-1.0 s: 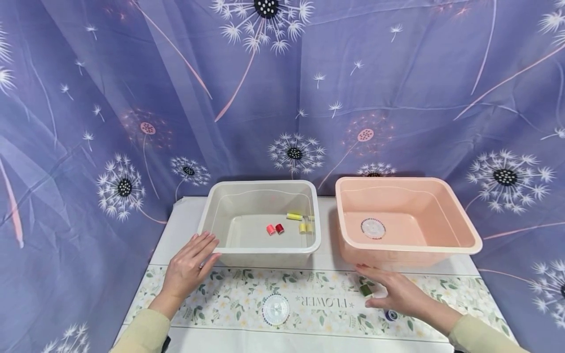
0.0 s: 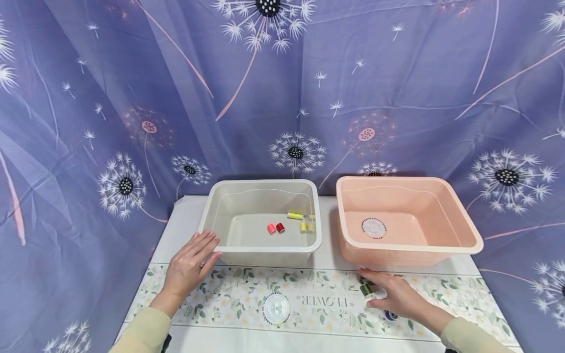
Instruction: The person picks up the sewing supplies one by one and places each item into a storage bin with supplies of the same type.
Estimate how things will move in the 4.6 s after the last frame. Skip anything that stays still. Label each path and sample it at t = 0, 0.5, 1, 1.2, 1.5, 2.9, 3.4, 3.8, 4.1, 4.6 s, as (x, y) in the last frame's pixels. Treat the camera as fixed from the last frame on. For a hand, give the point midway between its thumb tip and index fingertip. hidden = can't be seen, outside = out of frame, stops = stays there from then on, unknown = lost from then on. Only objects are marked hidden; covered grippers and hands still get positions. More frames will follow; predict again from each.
dark green thread spool: (366, 289) (366, 289) (366, 289) (366, 291) (366, 291) (355, 293) (348, 290) (342, 287) (338, 284) (333, 282)
right hand: (364, 289) (362, 289) (363, 290) (362, 290) (363, 290) (354, 293) (347, 290) (341, 287) (336, 284) (332, 282)

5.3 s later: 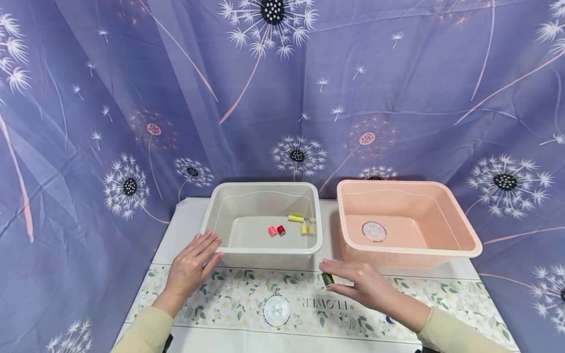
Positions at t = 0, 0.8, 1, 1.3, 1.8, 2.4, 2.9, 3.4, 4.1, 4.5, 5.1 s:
dark green thread spool: (328, 278) (321, 257) (318, 249) (314, 237) (308, 223) (299, 213) (289, 212) (279, 212) (271, 213) (289, 241) (289, 241)
right hand: (326, 278) (319, 254) (317, 248) (313, 239) (307, 225) (297, 217) (289, 217) (279, 218) (273, 221) (273, 219) (278, 214)

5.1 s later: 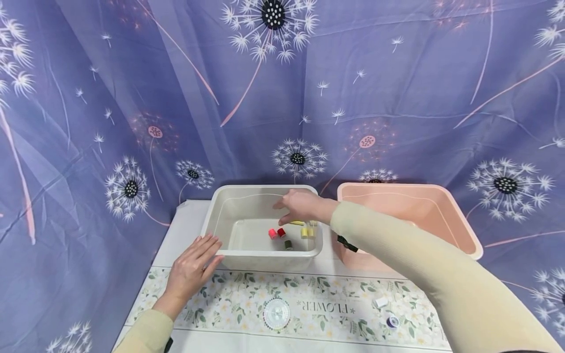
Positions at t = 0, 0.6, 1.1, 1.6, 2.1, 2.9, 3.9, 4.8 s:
right hand: (279, 217) (290, 221) (304, 224) (316, 230) (329, 235) (342, 242) (353, 260) (353, 278)

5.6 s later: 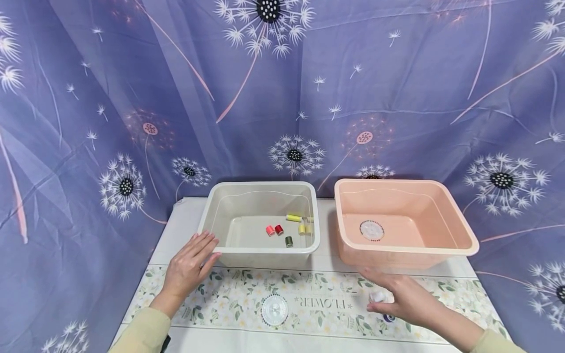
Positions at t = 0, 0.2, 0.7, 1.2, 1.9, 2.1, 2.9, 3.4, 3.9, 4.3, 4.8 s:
white thread spool: (378, 297) (378, 297) (378, 297) (378, 297) (378, 297) (378, 297) (378, 297) (377, 297) (376, 298) (370, 298) (364, 296)
right hand: (364, 289) (368, 293) (374, 296) (376, 297) (373, 297) (373, 297) (373, 295) (372, 293) (372, 293) (367, 295) (359, 294)

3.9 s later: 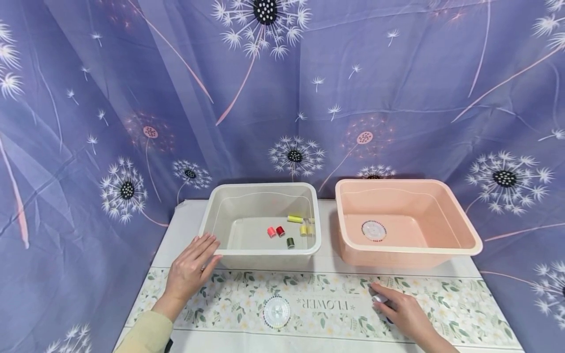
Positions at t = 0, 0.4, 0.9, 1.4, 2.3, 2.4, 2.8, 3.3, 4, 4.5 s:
white thread spool: (379, 299) (372, 299) (366, 297) (357, 290) (341, 265) (338, 260) (331, 246) (316, 233) (298, 221) (290, 210)
right hand: (374, 294) (370, 297) (361, 296) (353, 287) (339, 260) (337, 256) (330, 243) (314, 230) (297, 219) (290, 210)

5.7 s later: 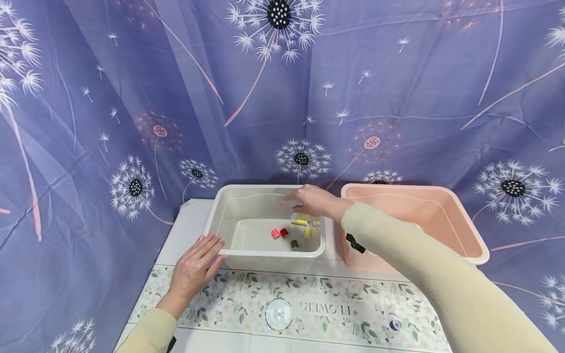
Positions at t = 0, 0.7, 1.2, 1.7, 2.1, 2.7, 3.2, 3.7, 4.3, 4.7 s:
right hand: (290, 205) (297, 205) (309, 214) (325, 223) (337, 230) (348, 241) (355, 255) (357, 272) (360, 290) (364, 297)

